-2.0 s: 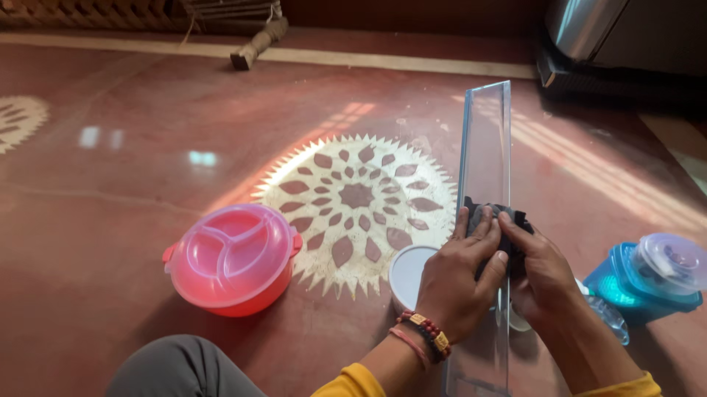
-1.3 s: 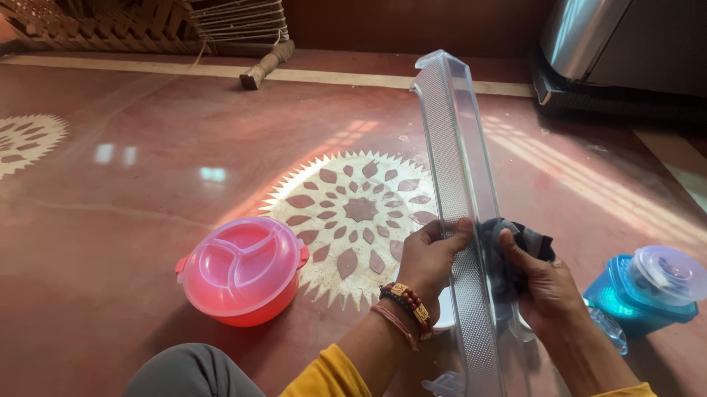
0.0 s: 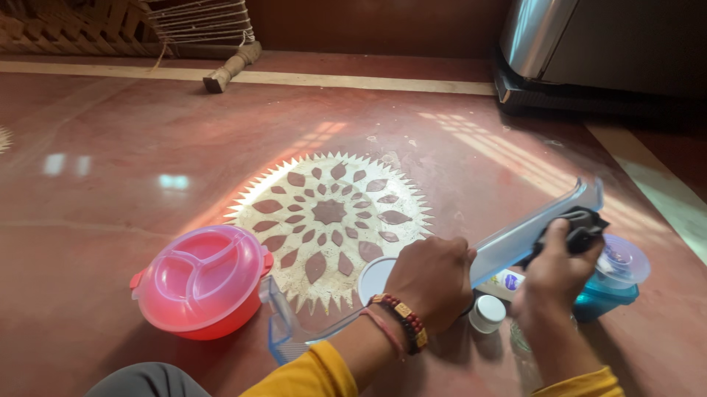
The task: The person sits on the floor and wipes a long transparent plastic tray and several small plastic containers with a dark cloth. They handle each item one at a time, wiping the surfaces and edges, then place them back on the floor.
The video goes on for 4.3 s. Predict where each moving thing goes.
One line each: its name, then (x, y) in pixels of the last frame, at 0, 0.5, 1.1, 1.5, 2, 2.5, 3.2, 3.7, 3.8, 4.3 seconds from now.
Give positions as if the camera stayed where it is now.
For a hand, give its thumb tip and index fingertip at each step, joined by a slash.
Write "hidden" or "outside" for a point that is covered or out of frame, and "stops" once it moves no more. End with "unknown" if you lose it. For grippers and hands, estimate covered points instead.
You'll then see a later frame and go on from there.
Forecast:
long transparent plastic tray: (464, 270) (448, 271) (459, 274) (455, 282) (469, 254) (471, 252) (479, 247) (440, 232) (431, 228) (486, 212)
dark cloth: (572, 232) (560, 244) (555, 257) (604, 255) (521, 224) (552, 220) (529, 231) (476, 234) (464, 236) (508, 233)
left hand: (474, 253)/(459, 270) (468, 250)/(453, 266) (491, 260)/(485, 270) (489, 264)/(475, 278) (481, 214)/(469, 229) (502, 220)/(490, 235) (469, 206)/(466, 236) (423, 190)/(432, 208) (415, 183)/(433, 192) (484, 214)/(444, 216)
right hand: (563, 223)/(581, 219) (558, 226)/(563, 229) (552, 238)/(553, 243) (593, 241)/(601, 243) (497, 238)/(525, 214) (521, 226)/(574, 210) (540, 219)/(523, 216) (471, 223)/(463, 223) (455, 232)/(445, 235) (493, 230)/(491, 231)

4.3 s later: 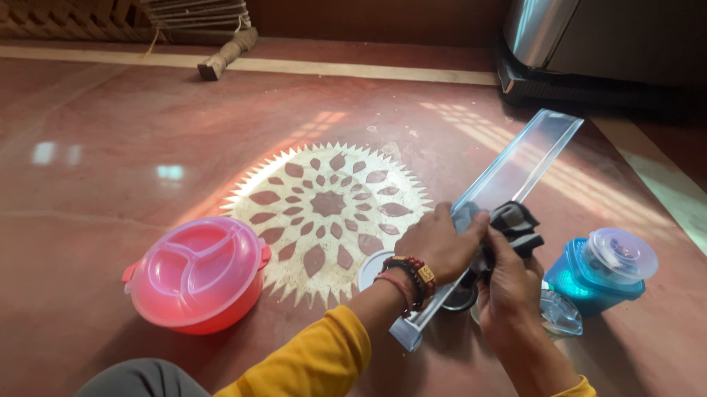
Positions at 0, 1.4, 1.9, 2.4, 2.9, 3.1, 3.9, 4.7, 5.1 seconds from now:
long transparent plastic tray: (486, 210) (436, 199) (431, 169) (353, 174) (357, 157) (347, 176) (363, 223) (390, 235) (378, 175)
dark cloth: (508, 232) (441, 278) (439, 269) (475, 248) (471, 259) (506, 235) (496, 215) (455, 247) (470, 225)
left hand: (485, 212)/(442, 213) (460, 202)/(424, 210) (452, 176)/(416, 179) (387, 166)/(344, 194) (419, 182)/(353, 183) (362, 148)/(331, 152) (354, 182)/(346, 210) (378, 178)/(372, 207) (410, 168)/(411, 170)
right hand: (493, 229)/(491, 229) (431, 280)/(427, 279) (458, 286)/(437, 266) (465, 238)/(461, 242) (451, 253)/(449, 255) (483, 239)/(492, 237) (488, 228)/(501, 219) (462, 259)/(467, 243) (467, 238)/(469, 212)

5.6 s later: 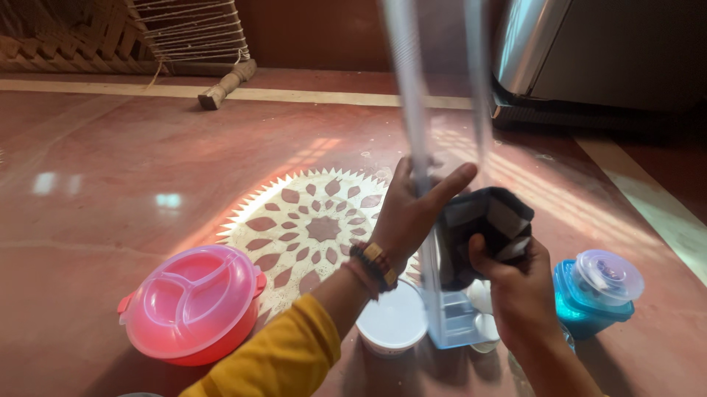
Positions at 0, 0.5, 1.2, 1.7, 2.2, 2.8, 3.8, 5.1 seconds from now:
long transparent plastic tray: (451, 171) (469, 210) (461, 268) (425, 250) (411, 290) (383, 296) (446, 314) (483, 298)
dark cloth: (484, 232) (492, 249) (566, 260) (479, 235) (534, 247) (533, 286) (530, 259) (520, 274)
left hand: (471, 174)/(445, 164) (496, 220)/(444, 204) (473, 292)/(458, 256) (461, 264)/(427, 243) (442, 312)/(420, 280) (452, 292)/(404, 289) (443, 268)/(446, 290) (517, 328)/(460, 269)
right hand: (470, 241)/(473, 226) (480, 251)/(478, 244) (564, 255)/(558, 253) (463, 266)/(465, 231) (519, 252)/(519, 228) (549, 266)/(544, 265) (550, 245)/(543, 247) (533, 258)/(529, 259)

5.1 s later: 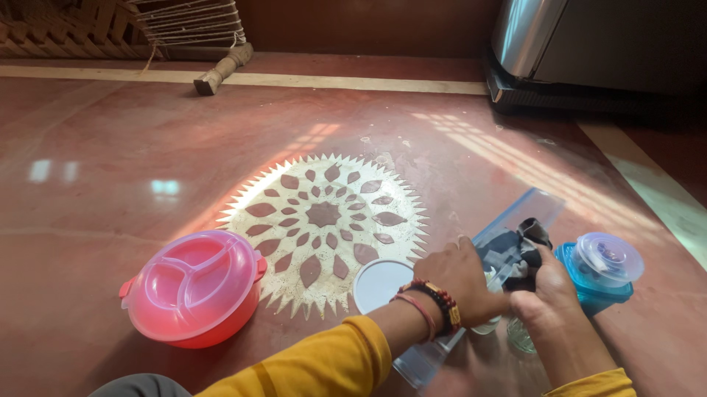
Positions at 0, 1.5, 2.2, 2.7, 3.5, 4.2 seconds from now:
long transparent plastic tray: (481, 276) (406, 240) (394, 247) (394, 249) (410, 253) (413, 255)
dark cloth: (517, 254) (410, 281) (420, 284) (412, 287) (419, 271) (410, 271)
left hand: (514, 304)/(457, 248) (407, 233)/(412, 248) (397, 245)/(379, 243) (396, 246)/(383, 233) (398, 277)/(397, 247) (398, 279)/(399, 245)
right hand: (531, 237)/(526, 239) (415, 285)/(410, 284) (423, 268)/(416, 272) (411, 277)/(411, 279) (422, 265)/(415, 266) (414, 283)/(416, 268)

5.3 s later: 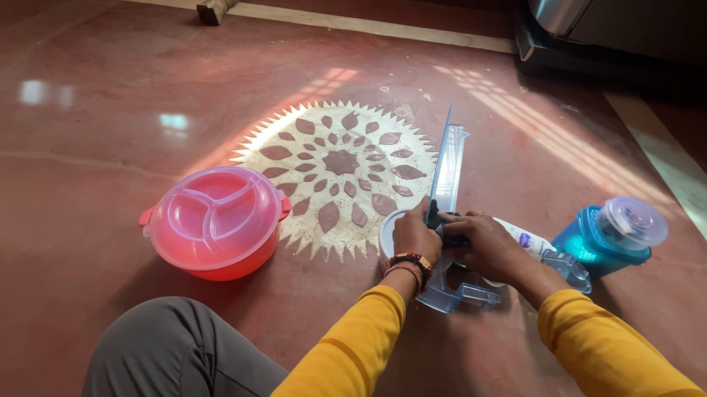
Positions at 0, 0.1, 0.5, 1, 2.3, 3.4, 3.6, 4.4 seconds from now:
long transparent plastic tray: (444, 210) (444, 210) (443, 206) (436, 204) (427, 193) (410, 186) stops
dark cloth: (442, 224) (444, 232) (449, 265) (492, 251) (475, 255) (493, 268) (498, 257) (496, 267)
left hand: (429, 230)/(427, 199) (428, 229)/(426, 197) (424, 227)/(424, 196) (421, 225)/(420, 197) (416, 209)/(413, 180) (412, 210)/(394, 182) stops
right hand: (453, 256)/(445, 239) (457, 263)/(445, 244) (476, 279)/(458, 266) (506, 245)/(504, 245) (469, 271)/(475, 251) (487, 238)/(503, 236) (488, 236)/(517, 230) (486, 240)/(492, 240)

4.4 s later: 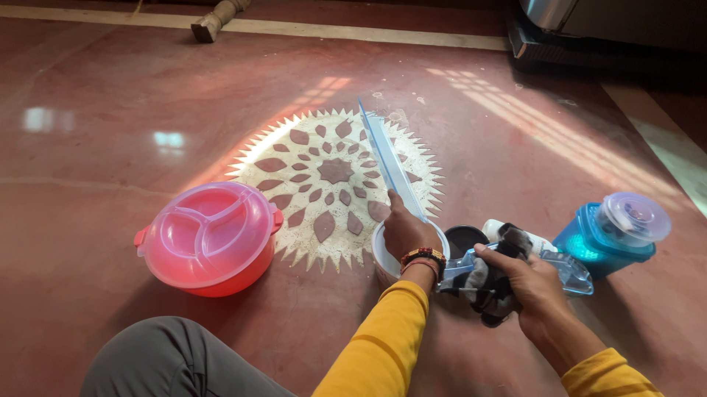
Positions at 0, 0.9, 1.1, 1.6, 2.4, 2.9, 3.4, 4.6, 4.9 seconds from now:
long transparent plastic tray: (404, 195) (410, 195) (411, 194) (410, 194) (415, 195) (425, 212) (451, 226) (440, 222) (444, 222)
dark cloth: (494, 276) (453, 265) (446, 271) (441, 277) (461, 276) (489, 255) (445, 238) (439, 208) (433, 237)
left hand: (409, 220)/(387, 192) (414, 221)/(393, 189) (414, 222)/(394, 189) (414, 223)/(394, 189) (413, 221)/(402, 188) (407, 233)/(408, 200) (431, 253)/(432, 219) (418, 242)/(420, 212) (417, 242)/(420, 213)
right hand: (481, 249)/(488, 248) (440, 291)/(443, 247) (447, 290)/(444, 268) (438, 287)/(443, 274) (463, 281)/(435, 264) (498, 222)/(494, 221) (434, 263)/(446, 218) (428, 231)/(438, 195) (430, 264)/(428, 225)

